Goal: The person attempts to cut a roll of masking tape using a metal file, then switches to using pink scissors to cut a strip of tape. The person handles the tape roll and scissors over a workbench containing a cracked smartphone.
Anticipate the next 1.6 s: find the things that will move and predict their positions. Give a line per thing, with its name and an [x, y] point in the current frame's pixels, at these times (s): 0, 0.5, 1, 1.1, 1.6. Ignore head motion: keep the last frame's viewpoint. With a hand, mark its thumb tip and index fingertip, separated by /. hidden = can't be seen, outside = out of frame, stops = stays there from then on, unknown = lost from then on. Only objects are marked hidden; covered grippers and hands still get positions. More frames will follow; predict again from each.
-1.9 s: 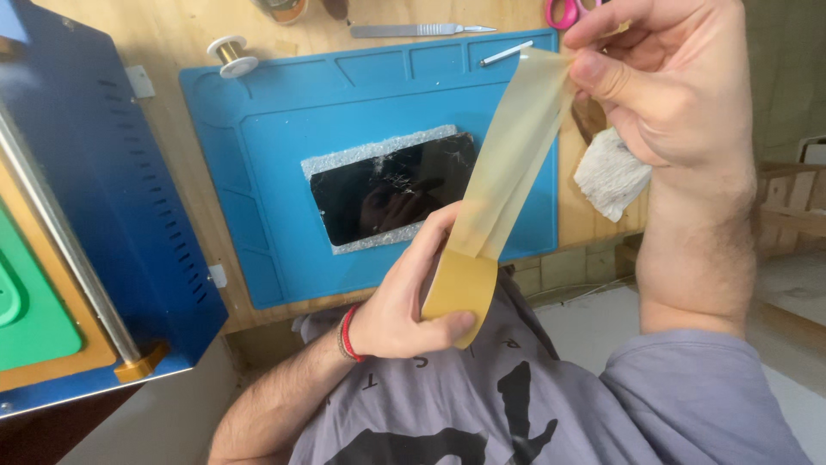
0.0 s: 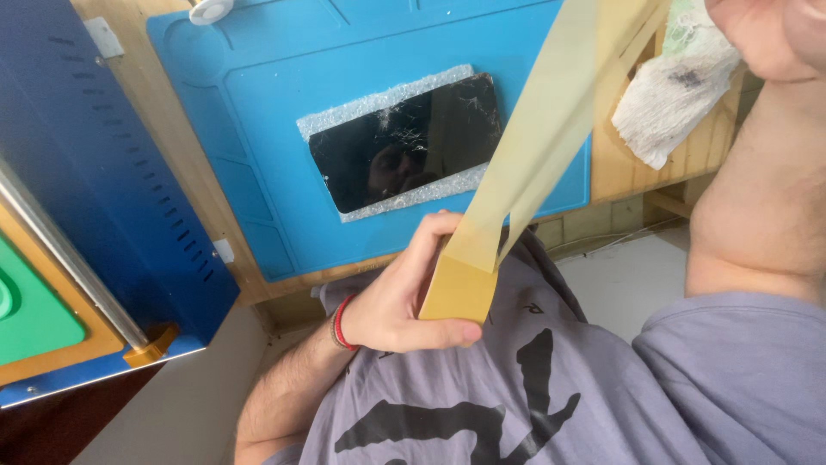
roll of tan tape: [458, 289] [440, 304] [424, 326] [432, 339] [442, 337]
strip of tan tape: [549, 110] [566, 111] [547, 126] [539, 154] [547, 151]
left hand: [476, 334]/[478, 235] [449, 364]/[461, 206] [448, 289]/[466, 259] [454, 303]/[466, 289] [460, 304]/[473, 290]

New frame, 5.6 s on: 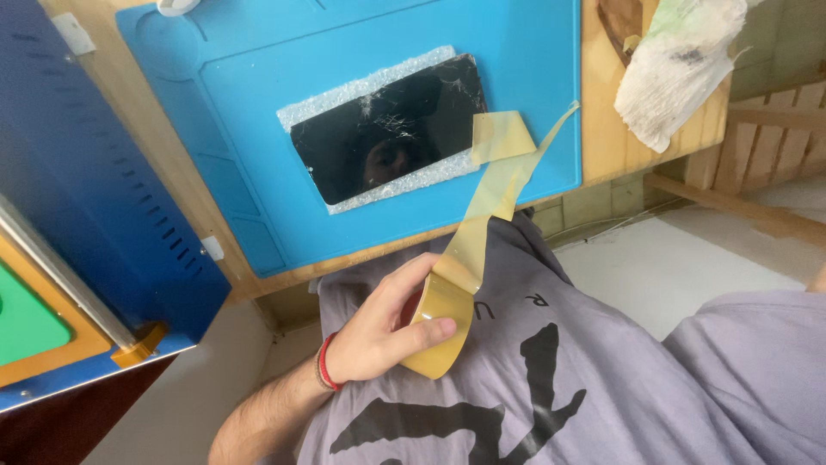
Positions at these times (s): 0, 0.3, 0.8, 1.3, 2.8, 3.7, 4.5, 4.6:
strip of tan tape: [501, 181] [502, 182] [499, 179] [496, 180] [496, 180] [494, 178] [500, 175] [508, 165]
pink scissors: hidden [717, 178] [545, 317] [510, 289] [509, 276] [510, 269] [516, 258] [572, 254]
left hand: [453, 321]/[467, 280] [451, 326]/[465, 274] [449, 324]/[459, 260] [446, 323]/[455, 252] [444, 329]/[461, 286] [443, 331]/[458, 288] stops

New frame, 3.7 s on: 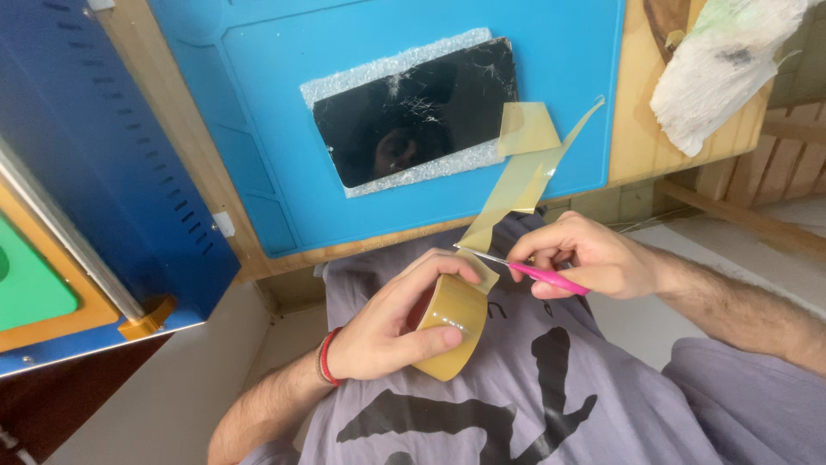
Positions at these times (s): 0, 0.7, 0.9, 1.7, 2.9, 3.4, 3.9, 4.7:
roll of tan tape: [447, 328] [444, 328] [443, 326] [430, 321] [259, 125] [246, 93] [229, 100] [229, 100]
strip of tan tape: [523, 174] [525, 171] [536, 162] hidden outside outside [567, 131] [395, 250]
pink scissors: [527, 269] [534, 257] [596, 258] hidden [670, 8] [660, 7] [559, 212] outside
left hand: [460, 329]/[476, 286] [457, 332]/[473, 285] [453, 330]/[471, 283] [435, 317]/[459, 278] [289, 120]/[150, 26] [286, 76]/outside [598, 252]/[577, 22] [412, 240]/[398, 264]
right hand: [529, 291]/[520, 288] [536, 286]/[522, 272] [604, 301]/[562, 265] unknown

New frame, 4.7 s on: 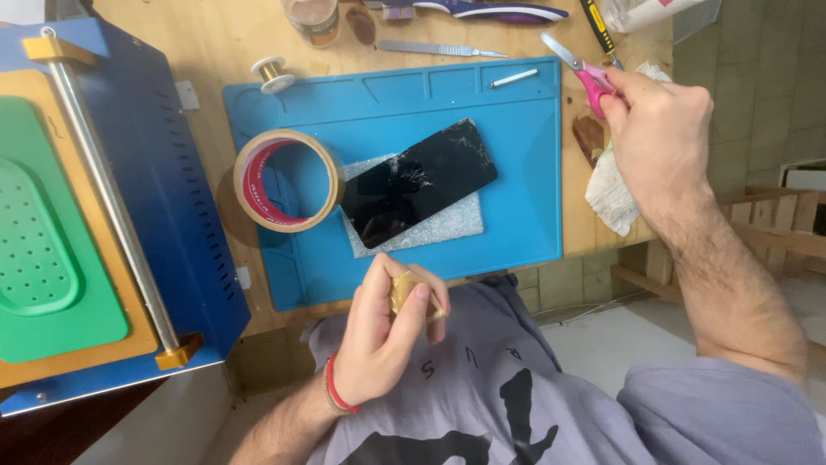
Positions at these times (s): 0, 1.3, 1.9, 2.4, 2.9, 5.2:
roll of tan tape: [288, 181] [288, 181] [288, 181] [288, 181] [288, 181] [305, 168]
strip of tan tape: [408, 292] [427, 282] [372, 248] [421, 225] [422, 231] hidden
left hand: [421, 284]/[409, 303] [471, 250]/[465, 227] [423, 216]/[423, 216] [402, 233]/[448, 179] [366, 240]/[440, 183] [348, 186]/[232, 119]
right hand: [610, 95]/[600, 77] [549, 251]/[471, 198] [536, 250]/[486, 238] [461, 231]/[466, 227] [433, 246]/[431, 237] [694, 130]/[703, 128]

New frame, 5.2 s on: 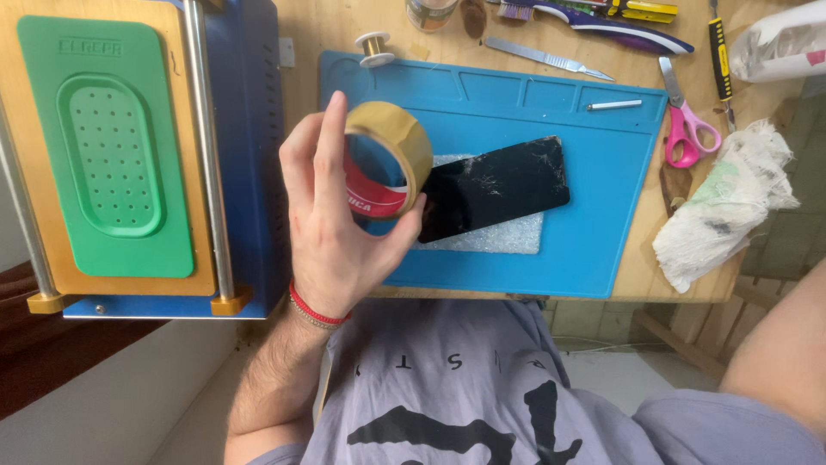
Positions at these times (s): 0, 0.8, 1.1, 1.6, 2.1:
roll of tan tape: [382, 160] [499, 277] [493, 276] [486, 272] [474, 273]
left hand: [420, 188]/[333, 102] [501, 311]/[483, 255] [500, 312]/[482, 250] [496, 302]/[484, 261] [486, 311]/[502, 342]
right hand: [786, 204]/[797, 204] [530, 327]/[531, 284] [523, 306]/[513, 279] [509, 324]/[519, 267] [510, 324]/[534, 252]

